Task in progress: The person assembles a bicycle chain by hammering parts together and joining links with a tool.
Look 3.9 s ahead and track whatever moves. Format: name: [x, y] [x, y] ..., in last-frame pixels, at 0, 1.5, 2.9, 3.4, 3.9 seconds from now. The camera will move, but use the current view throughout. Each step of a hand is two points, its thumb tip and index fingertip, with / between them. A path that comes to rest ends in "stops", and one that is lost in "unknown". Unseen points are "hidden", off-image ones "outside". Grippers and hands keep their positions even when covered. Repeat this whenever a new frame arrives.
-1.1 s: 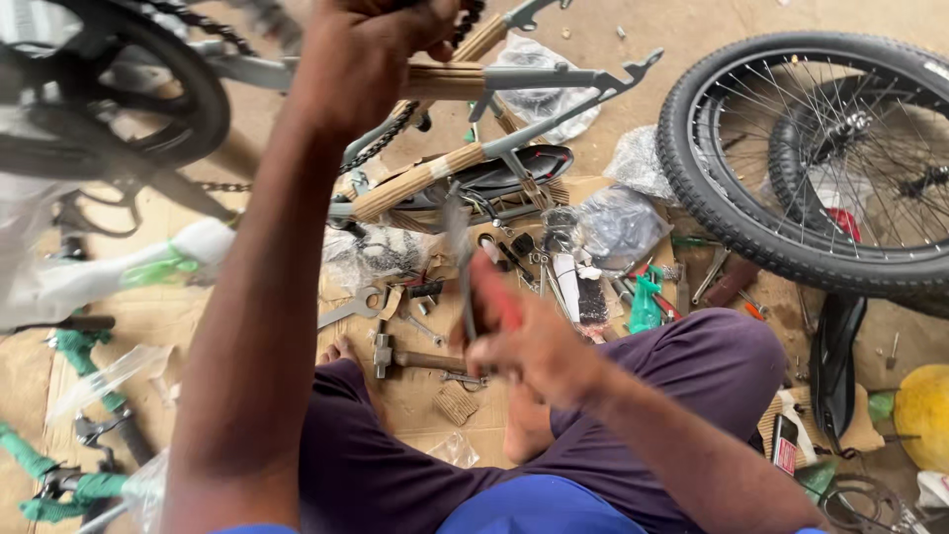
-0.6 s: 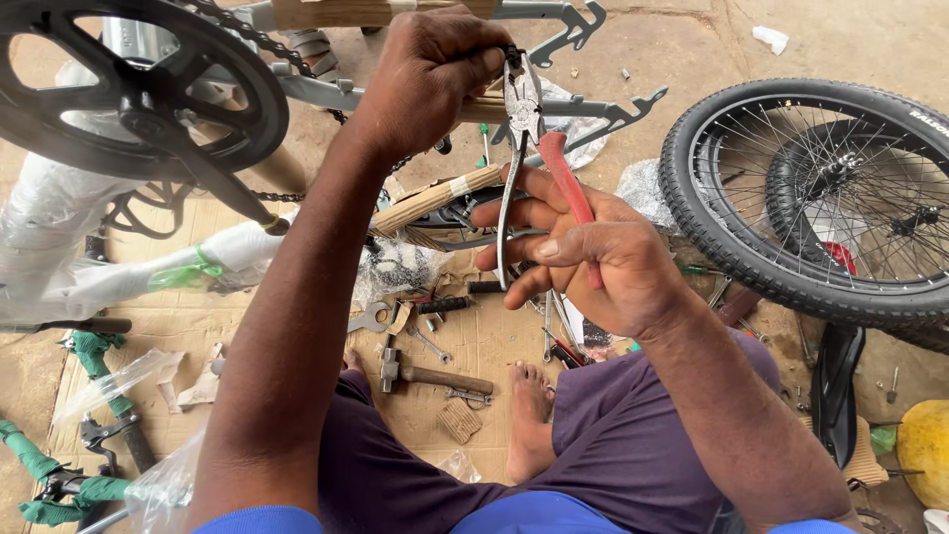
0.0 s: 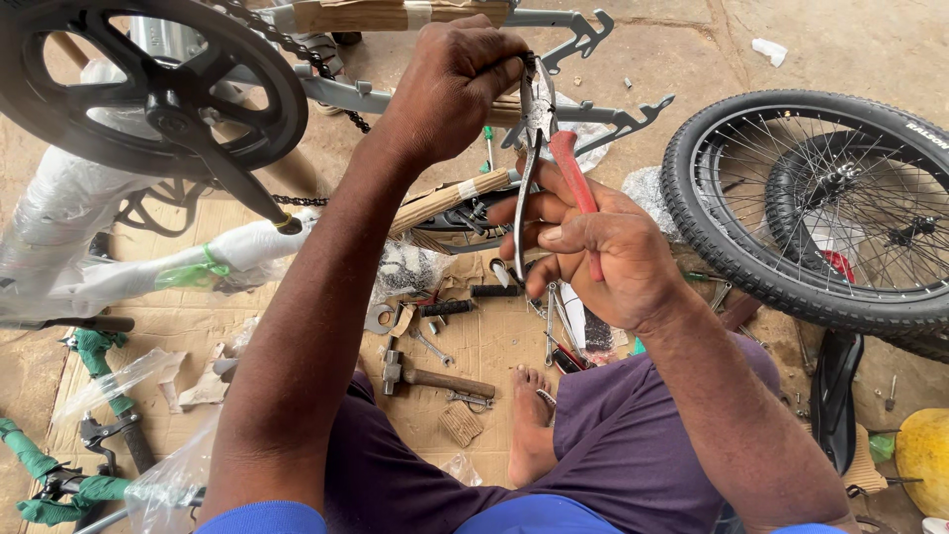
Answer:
pliers with one red handle: [546, 160] [524, 208] [410, 425] stops
black bicycle chain: [326, 71] [477, 48] [603, 101] [408, 147] [424, 145]
left hand: [521, 60]/[527, 55] outside [535, 87]/[520, 90] unknown
right hand: [558, 229]/[533, 155] [539, 293]/[493, 204] [670, 104]/[671, 107] [654, 120]/[659, 129] [559, 125]/[566, 86]

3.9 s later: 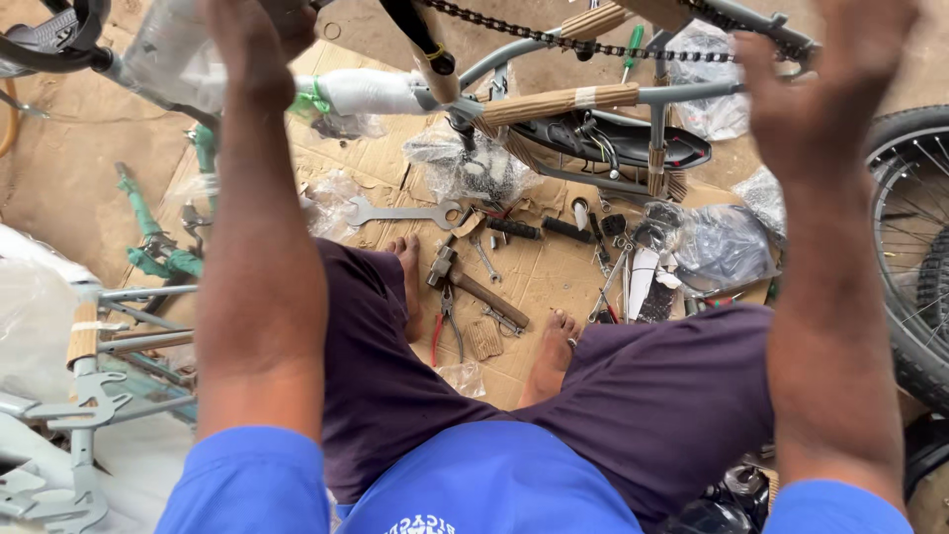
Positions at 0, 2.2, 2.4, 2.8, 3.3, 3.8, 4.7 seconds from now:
black bicycle chain: [593, 46] [861, 18] stops
spoked bicycle wheel with black tire: [912, 252] [912, 252] [912, 252] [912, 252] [912, 252] [912, 252] outside
right hand: [770, 63]/[809, 14] [670, 329]/[661, 338] [652, 346]/[645, 355] [530, 302]/[531, 314] [671, 291]/[659, 303] outside outside

